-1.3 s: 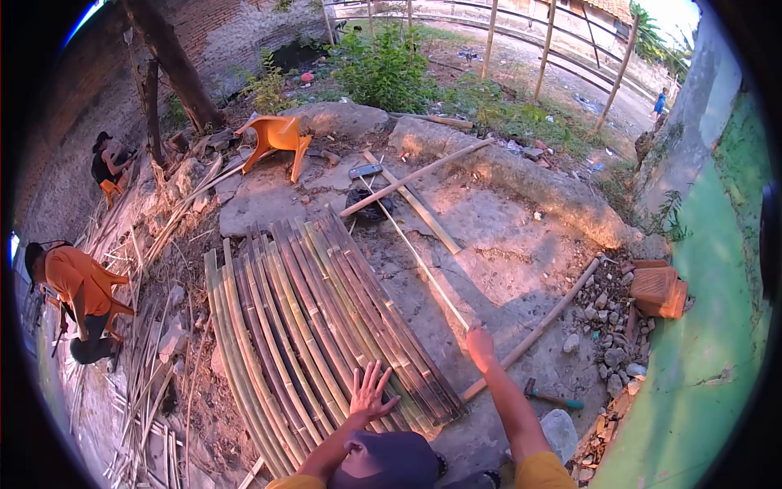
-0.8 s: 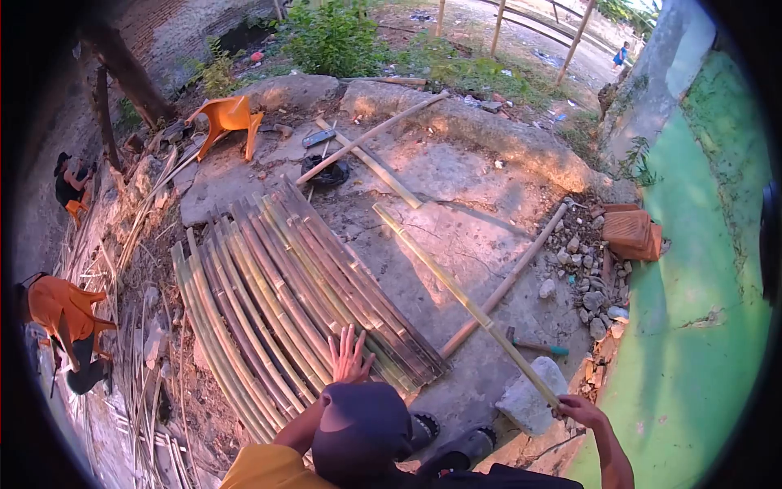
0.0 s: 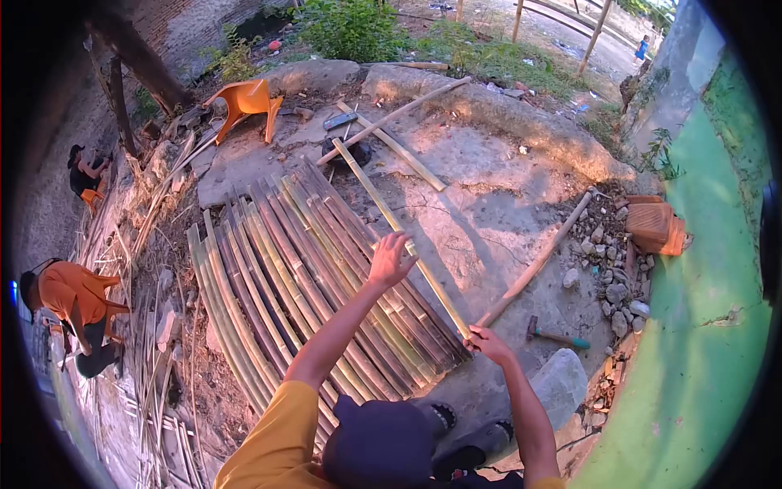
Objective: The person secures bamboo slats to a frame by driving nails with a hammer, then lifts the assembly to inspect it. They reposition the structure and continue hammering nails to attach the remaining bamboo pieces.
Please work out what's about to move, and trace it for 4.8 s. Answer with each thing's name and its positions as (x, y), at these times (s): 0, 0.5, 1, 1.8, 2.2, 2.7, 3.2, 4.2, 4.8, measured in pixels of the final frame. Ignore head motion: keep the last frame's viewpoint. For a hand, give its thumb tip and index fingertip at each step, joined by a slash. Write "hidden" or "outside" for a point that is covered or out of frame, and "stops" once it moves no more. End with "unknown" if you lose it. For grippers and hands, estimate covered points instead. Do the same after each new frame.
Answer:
long yellow-green bamboo slat: (404, 240) (387, 250) (384, 252) (388, 252) (383, 254) (382, 255) (385, 255) (376, 250) (376, 250)
left hand: (415, 254)/(409, 230) (415, 279)/(416, 266) (414, 274)/(413, 268) (416, 275)/(414, 271) (416, 275)/(414, 270) (417, 275)/(414, 270) (417, 275)/(415, 269) (338, 244)/(318, 228) unknown
right hand: (467, 332)/(459, 329) (468, 334)/(470, 328) (471, 336)/(471, 330) (468, 341)/(472, 333) (468, 342)/(472, 334) (468, 342)/(473, 335) (469, 342)/(473, 335) (436, 178)/(434, 175) (358, 157)/(353, 151)

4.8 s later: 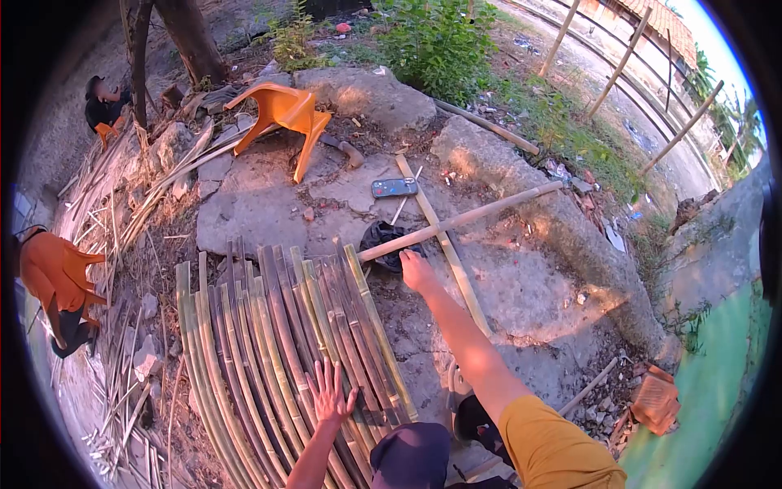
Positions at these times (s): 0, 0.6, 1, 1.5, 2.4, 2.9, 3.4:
right hand: (405, 262)/(401, 249) (395, 254)/(397, 256) (426, 225)/(431, 229) (662, 381)/(665, 369) outside/(472, 488) outside/(461, 488) (457, 488)/(460, 487)

